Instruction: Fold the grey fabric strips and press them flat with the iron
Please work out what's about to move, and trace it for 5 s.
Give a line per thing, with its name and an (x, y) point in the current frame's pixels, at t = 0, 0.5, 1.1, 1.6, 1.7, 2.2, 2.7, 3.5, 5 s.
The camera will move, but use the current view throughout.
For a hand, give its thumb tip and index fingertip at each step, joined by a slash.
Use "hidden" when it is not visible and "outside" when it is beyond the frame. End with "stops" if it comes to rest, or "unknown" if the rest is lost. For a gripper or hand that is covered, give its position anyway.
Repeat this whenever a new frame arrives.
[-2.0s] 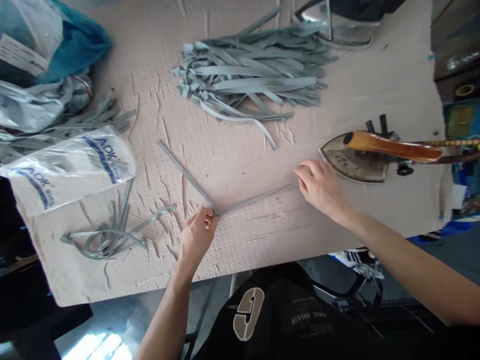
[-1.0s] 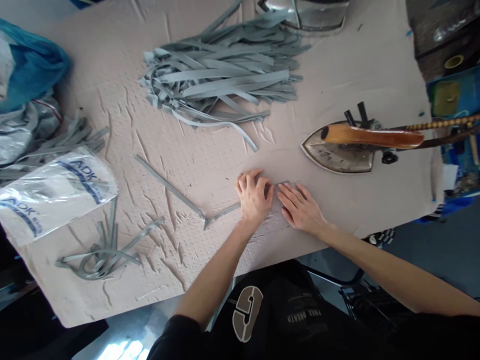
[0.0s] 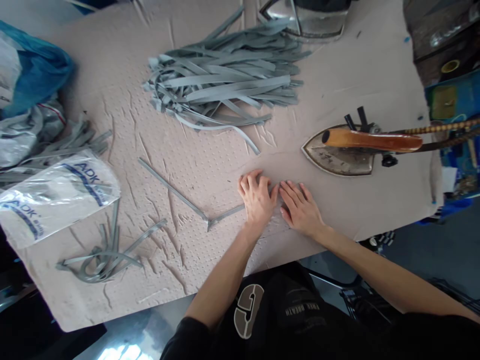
steam iron with wooden handle: (346, 150) (346, 150) (335, 159) (320, 179) (316, 178) (304, 178) (289, 182) (256, 197) (228, 209)
knotted grey fabric strip: (209, 222) (210, 221) (209, 223) (209, 221) (208, 221) (207, 221) (207, 221) (183, 220) (197, 215)
left hand: (276, 184)/(271, 184) (279, 181)/(272, 180) (279, 182)/(272, 180) (277, 182)/(273, 180) (274, 183)/(271, 182) (264, 187)/(262, 187) (247, 198)/(244, 196) (215, 216)/(216, 217) (203, 225)/(206, 227)
right hand: (282, 208)/(278, 188) (285, 205)/(283, 183) (336, 158)/(362, 114) (314, 188)/(335, 145) (313, 189)/(333, 145) (299, 189)/(317, 147) (287, 195)/(296, 153) (256, 212)/(255, 170) (228, 221)/(225, 190)

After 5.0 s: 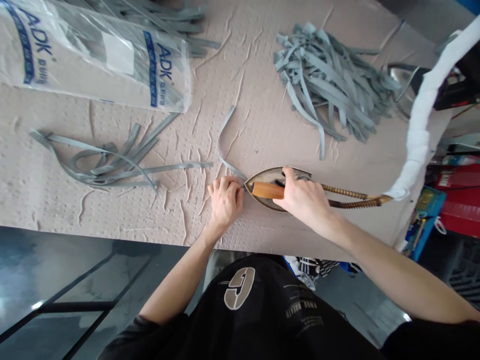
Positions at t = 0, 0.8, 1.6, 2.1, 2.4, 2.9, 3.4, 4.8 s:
steam iron with wooden handle: (275, 188) (277, 189) (301, 194) (302, 194) (301, 195) (296, 194) (285, 193) (375, 183)
knotted grey fabric strip: (240, 177) (243, 177) (242, 176) (243, 180) (243, 181) (244, 191) stops
left hand: (242, 189)/(242, 192) (240, 187)/(241, 191) (250, 188)/(248, 190) (249, 189)/(249, 192) (247, 188)/(248, 193) (246, 192)/(249, 194) (246, 191)/(248, 192) (223, 185)/(219, 181)
right hand: (277, 198)/(288, 172) (278, 197)/(294, 167) (302, 202)/(326, 169) (295, 202)/(323, 171) (297, 201)/(321, 171) (291, 201)/(314, 169) (280, 202)/(302, 168) (380, 183)/(392, 174)

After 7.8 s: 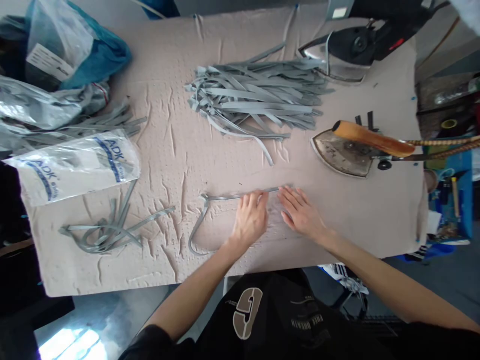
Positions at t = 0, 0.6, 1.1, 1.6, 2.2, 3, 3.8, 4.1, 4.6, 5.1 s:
steam iron with wooden handle: (350, 149) (350, 149) (350, 149) (350, 149) (322, 188) (308, 188) (277, 195) (271, 198) (255, 204) (255, 204)
knotted grey fabric strip: (208, 199) (208, 198) (209, 198) (209, 199) (209, 199) (207, 198) (214, 201) (210, 212) (223, 212) (225, 212)
left hand: (260, 208)/(266, 193) (270, 209)/(276, 193) (276, 208)/(282, 192) (275, 207)/(285, 192) (276, 207)/(285, 192) (261, 212)/(270, 198) (234, 220)/(246, 207) (228, 223)/(238, 209) (220, 222)/(225, 217) (217, 219)/(222, 220)
right hand: (285, 211)/(278, 196) (289, 213)/(279, 197) (292, 211)/(283, 196) (341, 164)/(343, 147) (329, 194)/(345, 158) (310, 197)/(318, 162) (280, 205)/(283, 167) (272, 207)/(274, 168) (256, 213)/(252, 176) (262, 212)/(251, 192)

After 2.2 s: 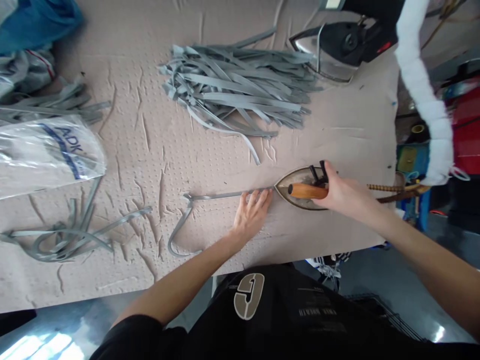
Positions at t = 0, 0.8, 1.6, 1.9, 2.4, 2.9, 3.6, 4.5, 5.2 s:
steam iron with wooden handle: (307, 188) (292, 189) (260, 196) (252, 200) (234, 208) (233, 209) (233, 208) (220, 214) (207, 219)
knotted grey fabric strip: (191, 199) (189, 197) (196, 200) (192, 213) (206, 212) (208, 213) (204, 213) (195, 218) (173, 236)
left hand: (262, 206)/(271, 191) (246, 212)/(256, 197) (219, 220)/(231, 206) (211, 223)/(223, 208) (203, 222)/(209, 217) (200, 219)/(206, 219) (197, 224)/(205, 222) (194, 235)/(202, 220) (154, 230)/(162, 221)
right hand: (313, 195)/(329, 160) (295, 198)/(304, 163) (265, 205)/(270, 167) (258, 208)/(261, 168) (241, 214)/(237, 175) (247, 213)/(236, 193) (249, 213)/(238, 192) (236, 215)/(219, 197) (215, 221)/(213, 205)

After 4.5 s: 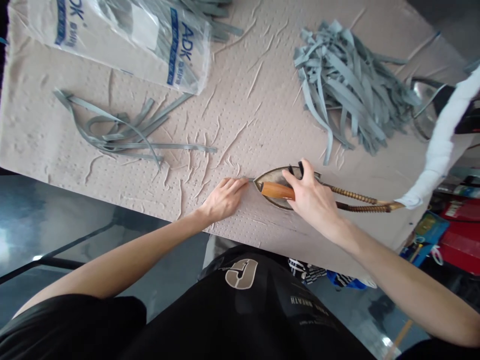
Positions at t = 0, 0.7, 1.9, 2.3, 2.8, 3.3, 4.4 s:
steam iron with wooden handle: (283, 188) (276, 186) (298, 189) (296, 188) (285, 184) (282, 186) (319, 195)
knotted grey fabric strip: (248, 180) (237, 185) (258, 182) (244, 181) (238, 178) stops
left hand: (238, 194)/(250, 185) (226, 170)/(235, 167) (251, 180)/(249, 185) (245, 181)/(245, 182) (241, 180)/(242, 179) (233, 176)/(235, 179) (229, 175)/(228, 178)
right hand: (291, 197)/(284, 173) (276, 192)/(279, 178) (300, 197)/(300, 181) (299, 198)/(299, 191) (287, 190)/(286, 177) (286, 197)/(288, 175) (329, 197)/(318, 193)

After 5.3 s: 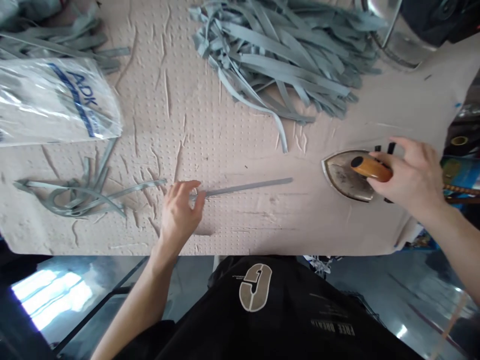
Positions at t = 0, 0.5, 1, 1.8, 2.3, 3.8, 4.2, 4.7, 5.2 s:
steam iron with wooden handle: (361, 174) (351, 174) (361, 174) stops
knotted grey fabric strip: (206, 193) (239, 188) (227, 303) hidden hidden (470, 234) hidden hidden hidden
grey fabric strip: hidden hidden hidden hidden hidden hidden hidden (135, 196) outside
left hand: (200, 193)/(200, 186) (236, 193)/(239, 189) (227, 316)/(229, 310) unknown
right hand: (367, 170)/(373, 154) (365, 168)/(365, 159) outside/(230, 311) unknown

